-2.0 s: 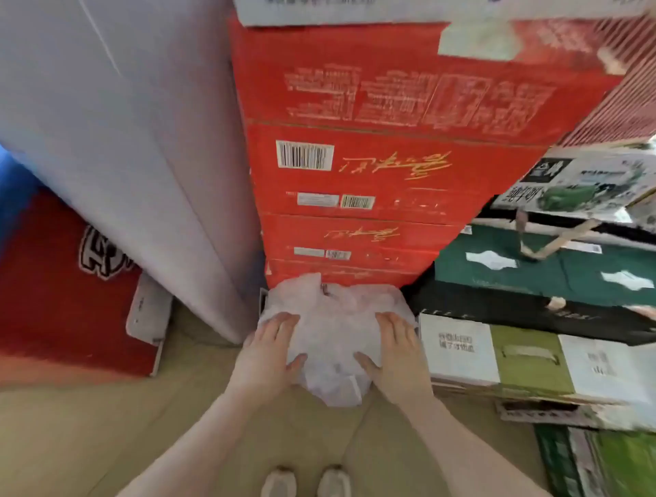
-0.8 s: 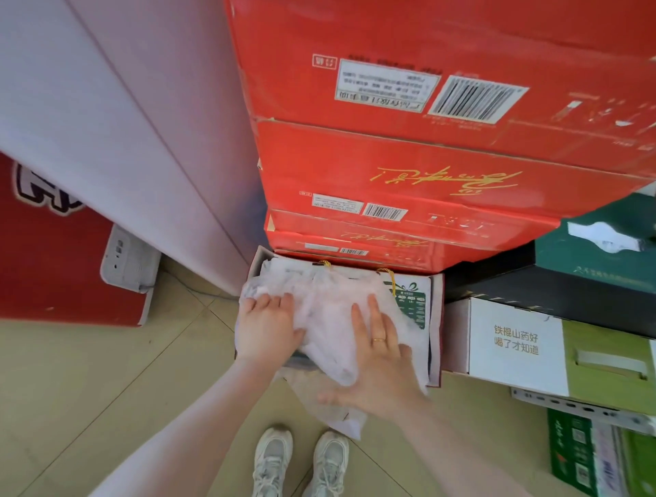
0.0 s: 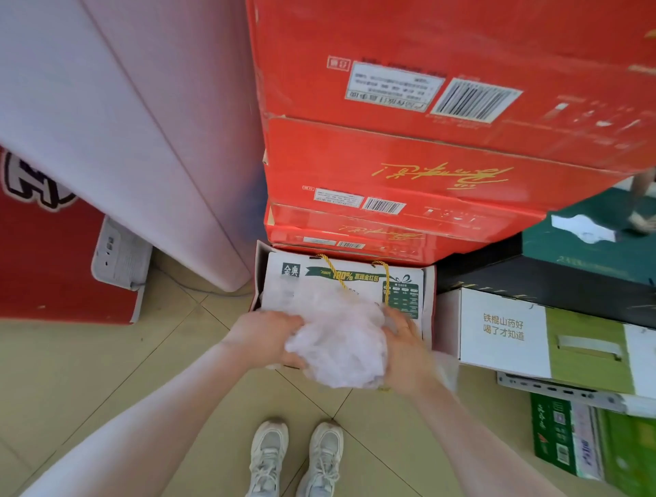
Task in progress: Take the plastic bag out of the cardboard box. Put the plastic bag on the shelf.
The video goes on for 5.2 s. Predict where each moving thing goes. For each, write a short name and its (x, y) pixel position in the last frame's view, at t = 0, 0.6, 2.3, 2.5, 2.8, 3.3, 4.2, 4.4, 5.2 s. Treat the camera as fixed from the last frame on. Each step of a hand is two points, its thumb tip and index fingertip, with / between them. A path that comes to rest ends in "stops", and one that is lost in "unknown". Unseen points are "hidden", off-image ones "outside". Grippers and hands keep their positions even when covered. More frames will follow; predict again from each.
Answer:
translucent white plastic bag: (346, 348) (558, 450) hidden hidden outside hidden hidden hidden hidden
translucent white plastic bag: (295, 305) (341, 380) outside outside outside outside hidden hidden outside
left hand: (311, 358)/(304, 318) (288, 368)/(278, 338) outside outside outside outside unknown
right hand: (365, 384)/(372, 329) (549, 481)/(547, 464) unknown

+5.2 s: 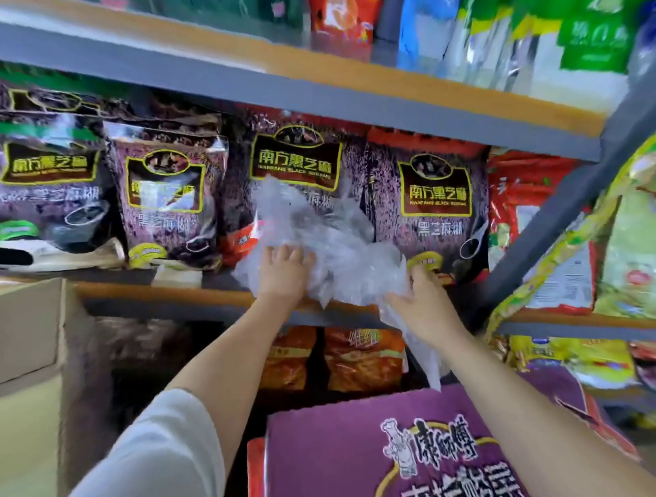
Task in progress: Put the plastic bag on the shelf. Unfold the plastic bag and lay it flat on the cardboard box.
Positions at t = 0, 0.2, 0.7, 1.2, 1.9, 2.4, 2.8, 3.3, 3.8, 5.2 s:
translucent white plastic bag: (374, 279) (372, 290) (440, 323) outside outside outside outside outside outside outside
left hand: (295, 277)/(305, 254) (316, 284)/(306, 265) (427, 352)/(414, 268) outside outside outside outside outside outside outside
right hand: (383, 290)/(398, 282) (390, 295)/(393, 291) (437, 316)/(445, 293) (539, 470)/(514, 439) outside outside outside/(562, 487) outside outside (636, 430)/(629, 440)

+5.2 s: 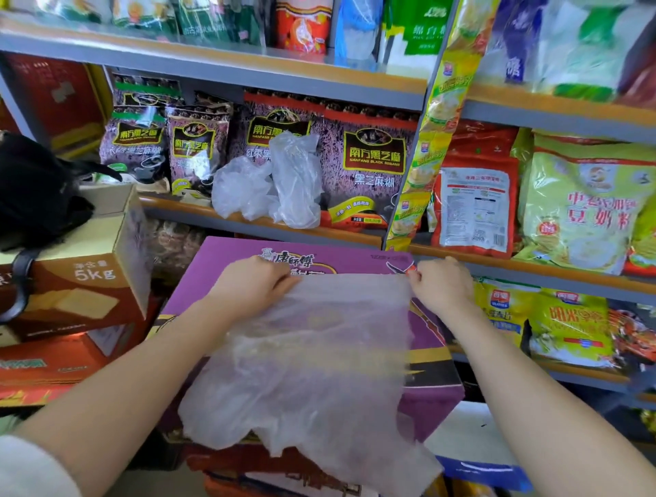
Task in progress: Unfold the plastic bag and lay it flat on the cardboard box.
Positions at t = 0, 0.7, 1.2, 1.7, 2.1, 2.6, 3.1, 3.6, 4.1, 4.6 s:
translucent white plastic bag: (323, 364) (319, 337) (293, 347) (295, 307) (300, 277) (283, 267) (282, 273) (297, 278) (305, 276) (293, 268)
left hand: (301, 270)/(280, 280) (262, 274)/(246, 234) (234, 296)/(207, 296) (214, 271)/(193, 287) (209, 261)/(194, 255) (208, 294)/(207, 292) (290, 307)/(300, 285) (246, 312)/(279, 293) (208, 313)/(245, 291) (228, 300)/(247, 283)
right hand: (411, 266)/(417, 281) (334, 263)/(324, 253) (223, 262)/(244, 257) (277, 194)/(276, 197) (237, 319)/(242, 283) (349, 291)/(333, 287) (402, 326)/(386, 297) (386, 318)/(366, 274) (368, 315)/(340, 298) (305, 306)/(313, 302)

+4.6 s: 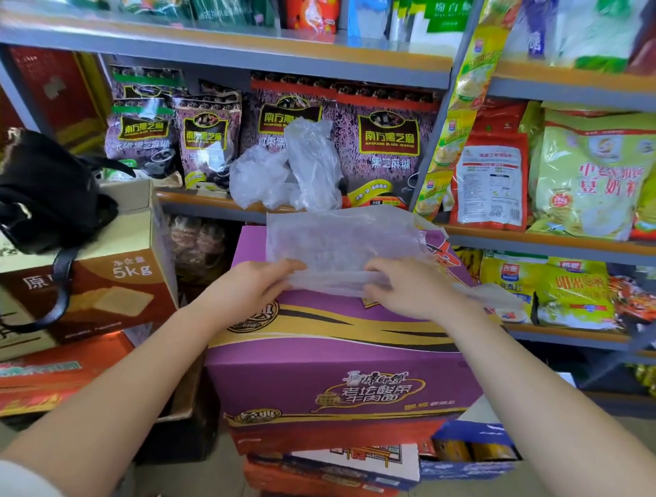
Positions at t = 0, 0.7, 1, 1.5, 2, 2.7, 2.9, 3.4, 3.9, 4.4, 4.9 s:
translucent white plastic bag: (348, 249) (334, 258) (337, 268) (355, 274) (343, 271) (345, 287) (352, 290) (369, 304) (370, 301) (358, 299) (345, 288)
left hand: (291, 283)/(305, 266) (295, 316)/(296, 279) (363, 317)/(366, 304) (368, 338)/(371, 305) (342, 326)/(302, 270) (363, 215)/(353, 212) (354, 221)/(338, 229) (333, 230)/(324, 213) (326, 281)/(300, 233) (310, 391)/(318, 297) (264, 290)/(247, 328)
right hand: (363, 284)/(366, 281) (436, 297)/(415, 283) (439, 310)/(414, 285) (453, 330)/(429, 283) (423, 297)/(423, 270) (372, 203)/(377, 209) (386, 220)/(412, 214) (398, 215)/(395, 201) (402, 244)/(412, 226) (363, 312)/(365, 276) (404, 323)/(398, 309)

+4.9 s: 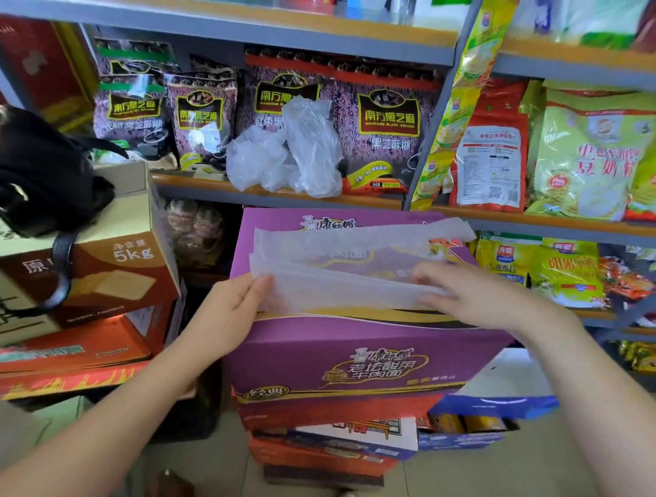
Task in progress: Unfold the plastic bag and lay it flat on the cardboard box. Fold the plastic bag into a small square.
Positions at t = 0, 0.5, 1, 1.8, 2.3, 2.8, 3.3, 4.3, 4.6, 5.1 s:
translucent white plastic bag: (354, 268) (352, 266) (348, 267) (342, 261) (356, 265) (340, 266) (329, 264) (327, 262) (331, 261) (358, 258)
left hand: (274, 271)/(257, 308) (273, 248)/(252, 253) (263, 265)/(250, 246) (342, 279)/(297, 230) (348, 282)/(295, 229) (436, 250)/(422, 221) (448, 276)/(414, 229) (412, 280)/(367, 224) (417, 281)/(378, 233) (433, 321)/(400, 262)
right hand: (411, 301)/(405, 288) (373, 238)/(379, 245) (360, 236)/(375, 242) (341, 243)/(335, 214) (396, 250)/(400, 223) (419, 251)/(425, 223) (457, 231)/(451, 231) (416, 238)/(421, 217) (431, 234)/(426, 221) (434, 259)/(416, 247)

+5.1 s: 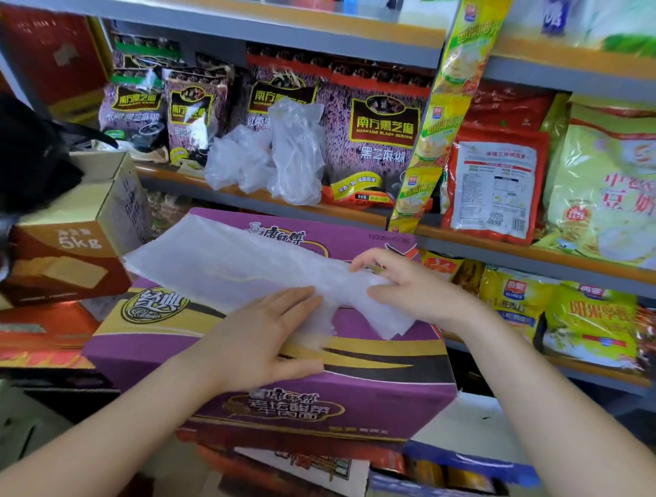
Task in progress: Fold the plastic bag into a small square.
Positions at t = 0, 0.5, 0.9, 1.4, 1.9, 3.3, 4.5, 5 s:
translucent white plastic bag: (266, 277) (244, 333) (303, 317) (304, 286) (308, 281) (303, 284) (297, 277) (308, 278)
left hand: (324, 367)/(326, 287) (249, 380)/(279, 364) (265, 320)/(239, 346) (259, 279)/(256, 282) (304, 306)/(296, 306) (303, 320)/(284, 236) (261, 276)/(232, 298) (274, 243)/(262, 251)
right hand: (368, 289)/(345, 273) (324, 361)/(287, 374) (338, 244)/(336, 272) (336, 227)/(340, 247) (334, 232)/(340, 227) (308, 244)/(327, 221) (333, 278)/(325, 276) (342, 257)/(353, 272)

